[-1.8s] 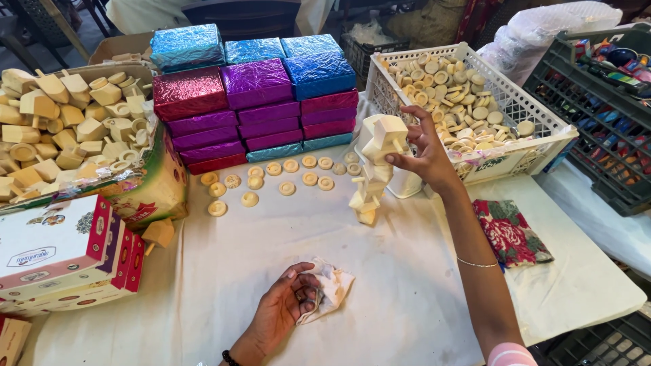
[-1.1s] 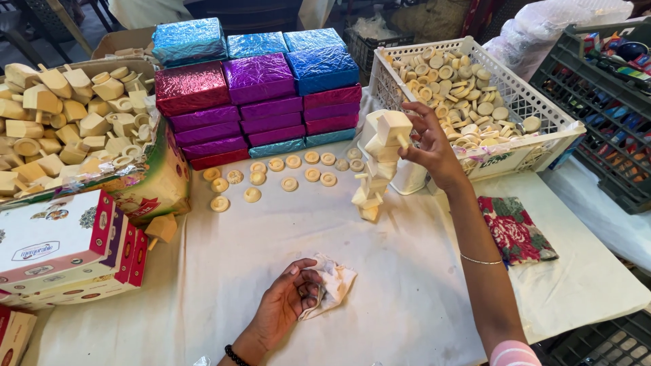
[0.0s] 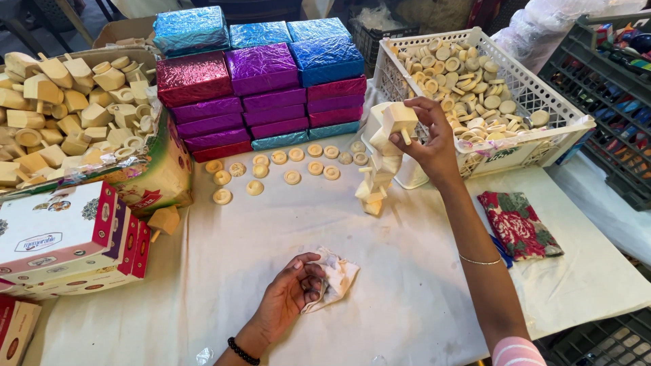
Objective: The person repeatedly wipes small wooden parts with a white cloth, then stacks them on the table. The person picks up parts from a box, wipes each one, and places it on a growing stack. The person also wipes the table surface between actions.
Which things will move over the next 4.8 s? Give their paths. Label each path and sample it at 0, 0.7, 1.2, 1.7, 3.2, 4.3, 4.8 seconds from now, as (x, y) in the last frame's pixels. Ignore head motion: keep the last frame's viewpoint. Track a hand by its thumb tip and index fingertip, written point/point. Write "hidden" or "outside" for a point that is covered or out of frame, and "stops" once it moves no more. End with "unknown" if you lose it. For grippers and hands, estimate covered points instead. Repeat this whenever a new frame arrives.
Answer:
white cloth: (334, 277) (333, 275) (330, 276) (302, 297) (308, 292) (287, 275) (313, 251)
wooden spinning top with peg: (164, 221) (164, 221) (164, 221) (164, 221) (230, 229) hidden (291, 249)
left hand: (298, 263)/(317, 259) (298, 263)/(317, 259) (291, 259)/(310, 255) (198, 247)/(177, 232) (226, 251)/(228, 243) (290, 285)/(296, 278) (283, 263)/(280, 266)
right hand: (391, 139)/(408, 105) (392, 139)/(410, 102) (395, 169)/(435, 87) (369, 246)/(371, 205) (322, 312)/(312, 314) (312, 289)/(294, 275) (324, 253)/(310, 235)

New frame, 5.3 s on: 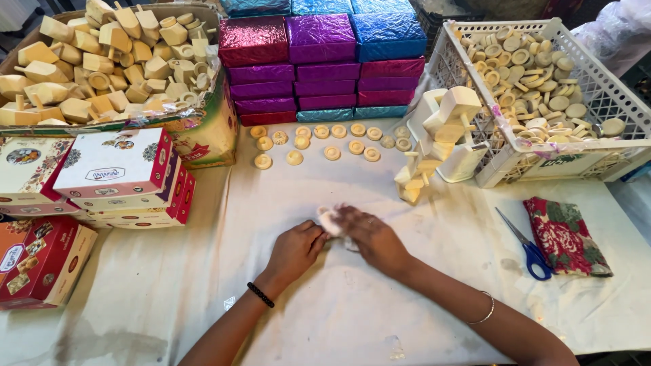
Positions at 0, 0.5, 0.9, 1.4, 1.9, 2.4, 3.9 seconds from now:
white cloth: (334, 223) (337, 214) (329, 231) (328, 226) (332, 224) (366, 207) (359, 215)
wooden spinning top with peg: (334, 223) (341, 231) (344, 222) (342, 230) (340, 239) (339, 232) (342, 228)
right hand: (355, 235)/(336, 216) (362, 234)/(340, 216) (358, 248)/(342, 238) (339, 248)/(331, 221) (337, 251)/(339, 222) (363, 225)/(365, 206) (355, 241)/(351, 207)

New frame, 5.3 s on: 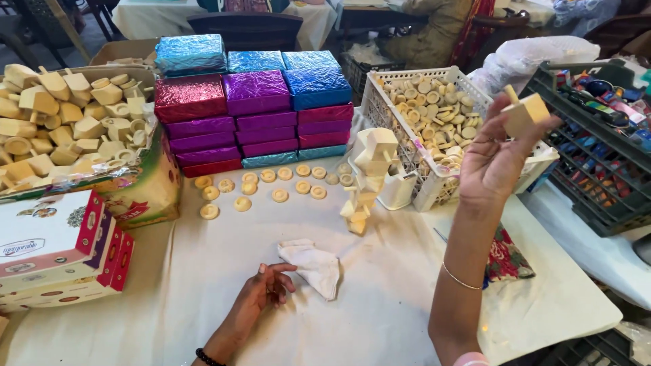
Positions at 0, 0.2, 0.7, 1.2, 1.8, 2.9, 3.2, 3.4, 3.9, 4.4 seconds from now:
wooden spinning top with peg: (525, 115) (522, 108) (416, 115) (396, 119) (391, 126) stops
right hand: (564, 123)/(520, 99) (521, 121)/(513, 100) (417, 126)/(436, 99) (405, 125)/(408, 104) (394, 132)/(396, 114) (394, 134)/(394, 117) stops

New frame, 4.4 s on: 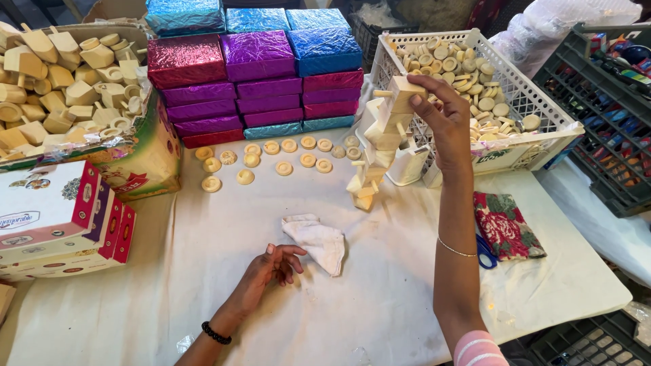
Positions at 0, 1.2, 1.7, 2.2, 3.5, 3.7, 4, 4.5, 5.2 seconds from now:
right hand: (411, 99)/(412, 81) (411, 100)/(412, 79) (411, 99)/(411, 80) (410, 99)/(411, 78) (412, 98)/(417, 66) (416, 96)/(422, 62) (466, 83)/(445, 46) (494, 81)/(458, 44) (342, 303)/(294, 247)

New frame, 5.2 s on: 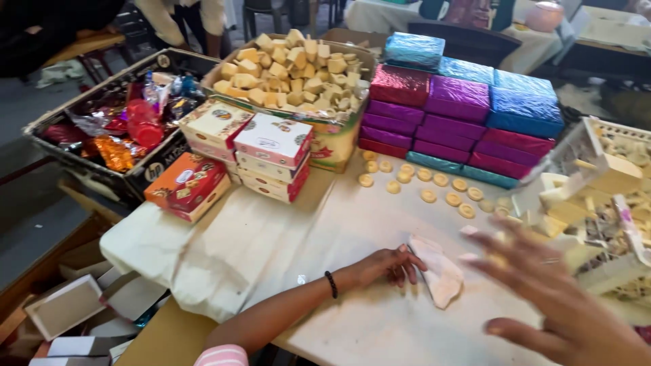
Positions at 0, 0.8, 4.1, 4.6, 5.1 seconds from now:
white cloth: (437, 270) (416, 252) hidden hidden (422, 277)
left hand: (405, 246)/(423, 272) (306, 93)/(302, 88) (335, 108)/(325, 106) (302, 37)/(290, 24) (313, 89)/(304, 71)
right hand: (492, 327)/(473, 257) (409, 301)/(400, 265) unknown

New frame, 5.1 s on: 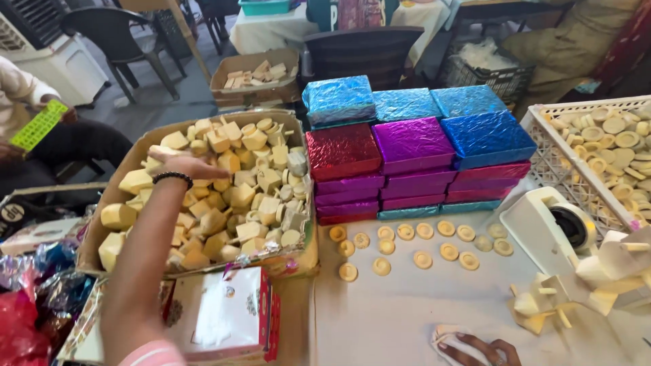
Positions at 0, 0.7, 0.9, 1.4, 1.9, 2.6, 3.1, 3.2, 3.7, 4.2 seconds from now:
white cloth: (450, 343) (437, 349) (440, 341) (441, 351) outside outside outside outside outside outside
yellowish wooden spinning top: hidden hidden (231, 178) (273, 180) (439, 350) outside outside outside outside hidden
left hand: (232, 177)/(211, 155) (195, 144)/(177, 139) (236, 170)/(217, 172) (276, 203)/(259, 187) outside/(441, 338) outside outside outside outside outside
right hand: (468, 355)/(448, 340) (454, 365)/(437, 347) (456, 363)/(438, 345) outside outside outside outside outside outside/(457, 364) outside

